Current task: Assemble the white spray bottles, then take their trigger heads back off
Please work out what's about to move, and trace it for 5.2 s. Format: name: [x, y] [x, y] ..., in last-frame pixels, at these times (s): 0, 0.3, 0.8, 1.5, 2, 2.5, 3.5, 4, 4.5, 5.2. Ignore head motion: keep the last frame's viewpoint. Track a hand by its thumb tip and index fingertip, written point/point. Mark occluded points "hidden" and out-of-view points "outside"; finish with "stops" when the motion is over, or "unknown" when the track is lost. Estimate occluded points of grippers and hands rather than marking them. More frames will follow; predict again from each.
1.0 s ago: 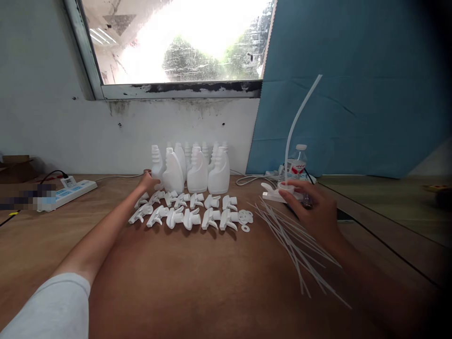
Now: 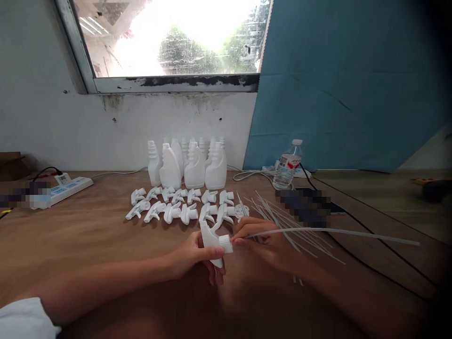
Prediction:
white trigger spray head: [213, 244] [204, 237] [203, 232] [202, 233] [204, 233] [206, 233] [207, 241] [202, 233] stops
thin white dip tube: [328, 231] [351, 181] [296, 222] hidden hidden hidden hidden hidden hidden hidden
small clear-handled screwdriver: hidden hidden hidden hidden hidden [259, 239] [249, 238] [248, 242] [238, 252] [249, 255]
left hand: [225, 250]/[225, 259] [216, 244]/[216, 247] [206, 223]/[211, 229] [205, 223]/[209, 234] [206, 225]/[207, 230] [210, 227]/[209, 230] [214, 234]/[209, 233] [207, 222]/[206, 228] [205, 218]/[209, 231] [209, 223]/[207, 229]
right hand: [234, 242]/[231, 248] [277, 191]/[282, 200] [270, 210]/[294, 221] [264, 216]/[269, 221] [273, 192]/[263, 190] [244, 234]/[243, 242] [235, 224]/[238, 247] [235, 238]/[231, 251] [233, 256]/[216, 250] [244, 254]/[234, 253]

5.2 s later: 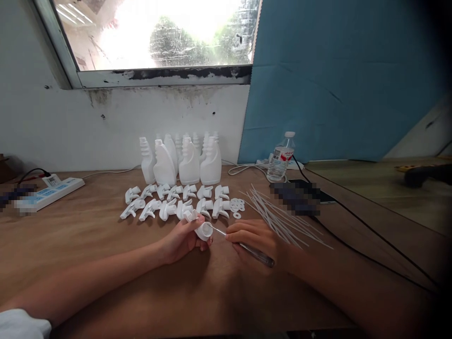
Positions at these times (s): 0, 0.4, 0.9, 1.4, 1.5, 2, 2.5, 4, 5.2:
white trigger spray head: [200, 226] [203, 227] [200, 229] [200, 234] [201, 234] [200, 233] [201, 230] [116, 206] [119, 207]
small clear-handled screwdriver: [244, 247] [246, 254] [245, 234] [242, 245] [243, 257] [235, 262] [261, 221] [278, 195] [277, 196]
small white gasket ring: [208, 229] [211, 230] [206, 231] [204, 235] [204, 236] [204, 231] [233, 201] hidden hidden
left hand: [204, 218]/[202, 224] [207, 222]/[203, 225] [206, 220]/[201, 229] [206, 222]/[201, 228] [205, 222]/[202, 229] [205, 218]/[204, 231] [205, 219]/[203, 228] [122, 205]/[126, 194] [123, 200]/[130, 196]
right hand: [238, 246]/[228, 246] [234, 250]/[232, 255] [238, 231]/[233, 240] [233, 247]/[221, 243] [229, 257]/[213, 249] [222, 260]/[206, 254] [245, 215]/[231, 201] [269, 197]/[267, 202] [266, 197]/[263, 203]

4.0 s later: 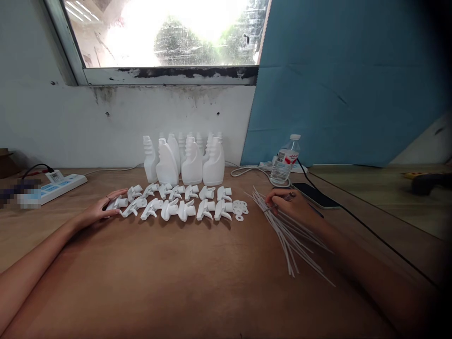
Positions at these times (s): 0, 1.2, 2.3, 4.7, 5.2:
small clear-handled screwdriver: [282, 198] [281, 199] [272, 163] hidden [289, 174]
right hand: [273, 200]/[270, 205] [270, 200]/[267, 206] [258, 155]/[250, 170] unknown

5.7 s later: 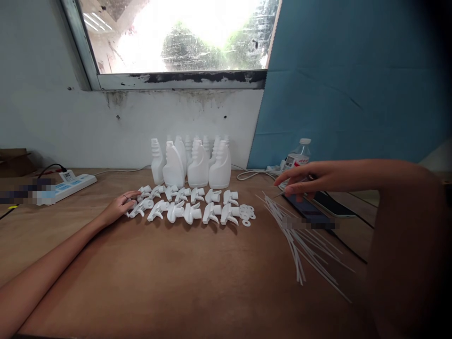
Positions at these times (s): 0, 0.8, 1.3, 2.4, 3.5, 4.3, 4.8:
small clear-handled screwdriver: [300, 180] [301, 179] [301, 179] [281, 170] [268, 136] [255, 183] [259, 185]
left hand: [136, 201]/[142, 195] [136, 201]/[142, 195] [136, 200]/[142, 194] [136, 198]/[140, 192] [132, 194]/[133, 187] stops
right hand: [284, 189]/[274, 189] [285, 189]/[276, 190] [287, 189]/[276, 190] [264, 177]/[258, 178] [263, 139]/[259, 138] [255, 182]/[257, 185] [266, 182]/[259, 181]

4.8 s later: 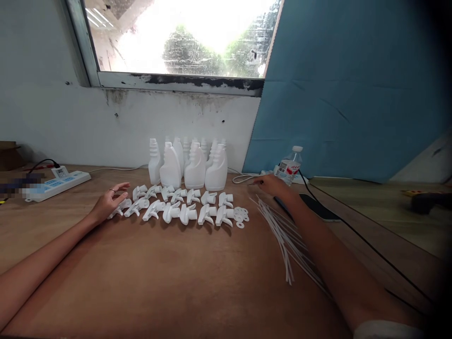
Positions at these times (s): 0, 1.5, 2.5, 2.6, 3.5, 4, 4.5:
white trigger spray head: [224, 216] [224, 216] [228, 217] [228, 222] [217, 247] stops
small clear-handled screwdriver: [254, 188] [262, 193] stops
small white gasket ring: hidden hidden [246, 209] [246, 208] [221, 237] stops
left hand: [128, 193]/[130, 185] [229, 229]/[234, 205] [232, 225]/[233, 223] [227, 231]/[228, 227] [207, 255]/[215, 240] [216, 263]/[223, 246] [214, 256]/[222, 247]
right hand: [260, 186]/[253, 184] [249, 221]/[246, 219] [251, 213]/[245, 209] [250, 211]/[244, 207] [226, 250]/[221, 241] [227, 252]/[224, 249] [227, 248]/[224, 248]

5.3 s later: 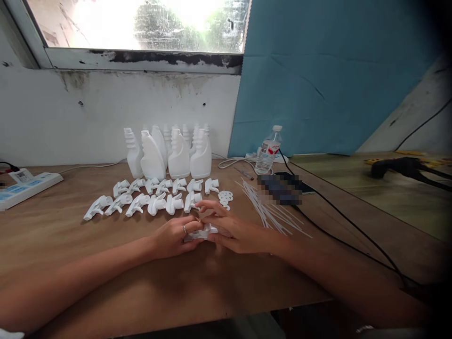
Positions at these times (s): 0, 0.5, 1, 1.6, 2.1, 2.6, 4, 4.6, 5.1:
white plastic spray bottle: [133, 154] [133, 154] [133, 154] [133, 154] [133, 154] [133, 154] [133, 154] [118, 146] [140, 155]
white trigger spray head: [203, 231] [204, 231] [205, 231] [205, 232] [204, 232] [204, 232] [217, 214] [274, 166] [289, 159]
thin white dip tube: hidden [271, 205] [260, 181] [236, 189] [245, 174] [239, 175] [219, 158] [215, 154] [211, 153]
left hand: [200, 240]/[204, 233] [200, 240]/[205, 230] [199, 240]/[205, 230] [200, 242]/[205, 221] [201, 245]/[208, 221] [201, 245]/[208, 221] [182, 175]/[183, 171] [125, 156]/[115, 146] [136, 163]/[135, 146]
right hand: [210, 237]/[199, 233] [255, 200]/[271, 203] [253, 179]/[260, 186] [218, 218]/[219, 218] [217, 209]/[216, 214] [213, 215]/[214, 223] [226, 211]/[210, 206] [262, 176]/[269, 161] [275, 172]/[278, 152]

